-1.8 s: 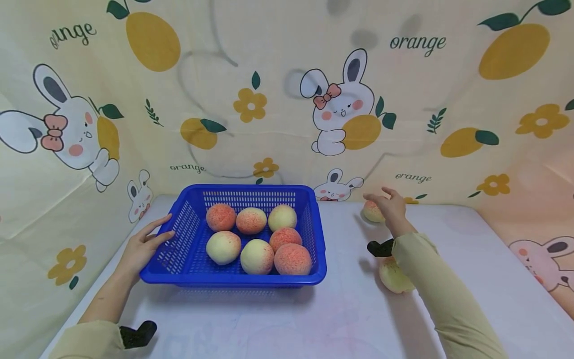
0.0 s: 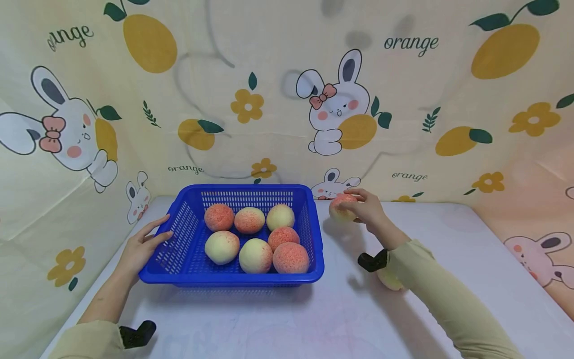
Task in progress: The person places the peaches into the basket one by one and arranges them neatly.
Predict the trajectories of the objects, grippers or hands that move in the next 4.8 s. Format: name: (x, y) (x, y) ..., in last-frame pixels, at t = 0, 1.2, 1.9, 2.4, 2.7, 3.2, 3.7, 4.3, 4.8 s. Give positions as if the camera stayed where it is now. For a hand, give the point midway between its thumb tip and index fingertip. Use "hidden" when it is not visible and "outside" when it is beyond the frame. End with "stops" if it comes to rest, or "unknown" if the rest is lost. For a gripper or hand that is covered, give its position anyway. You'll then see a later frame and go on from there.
pink and yellow peach: (343, 208) (305, 195) (265, 194) (240, 202) (228, 208) (204, 228) (194, 244) stops
right hand: (347, 198) (307, 184) (266, 185) (239, 192) (225, 200) (199, 222) (189, 239) (198, 240) (215, 225)

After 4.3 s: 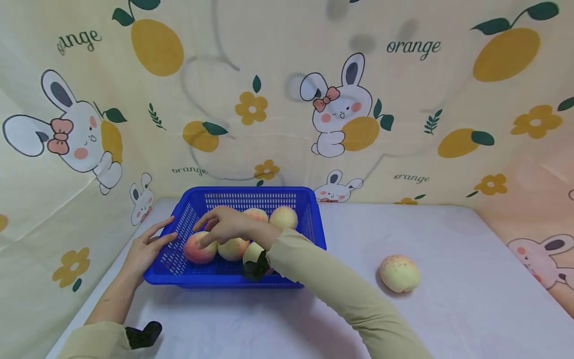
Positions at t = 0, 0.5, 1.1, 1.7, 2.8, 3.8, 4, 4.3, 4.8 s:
pale yellow peach with pink speckles: (399, 273) (399, 273) (399, 273) (399, 273) (399, 273) (403, 274) (405, 277) (403, 280) (380, 251)
right hand: (202, 241) (219, 227) (250, 218) (283, 216) (355, 225) (399, 259) (401, 266) (399, 270) (378, 245)

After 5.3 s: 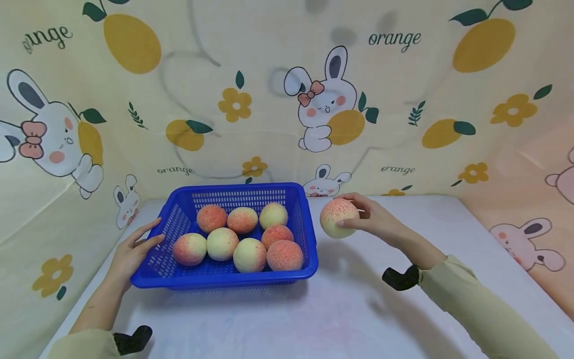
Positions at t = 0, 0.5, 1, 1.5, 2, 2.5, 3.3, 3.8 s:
pale yellow peach with pink speckles: (339, 218) (308, 209) (281, 211) (254, 221) (236, 228) (225, 243) (214, 264) (214, 265)
right hand: (341, 211) (309, 204) (281, 205) (253, 218) (234, 226) (221, 241) (213, 244) unknown

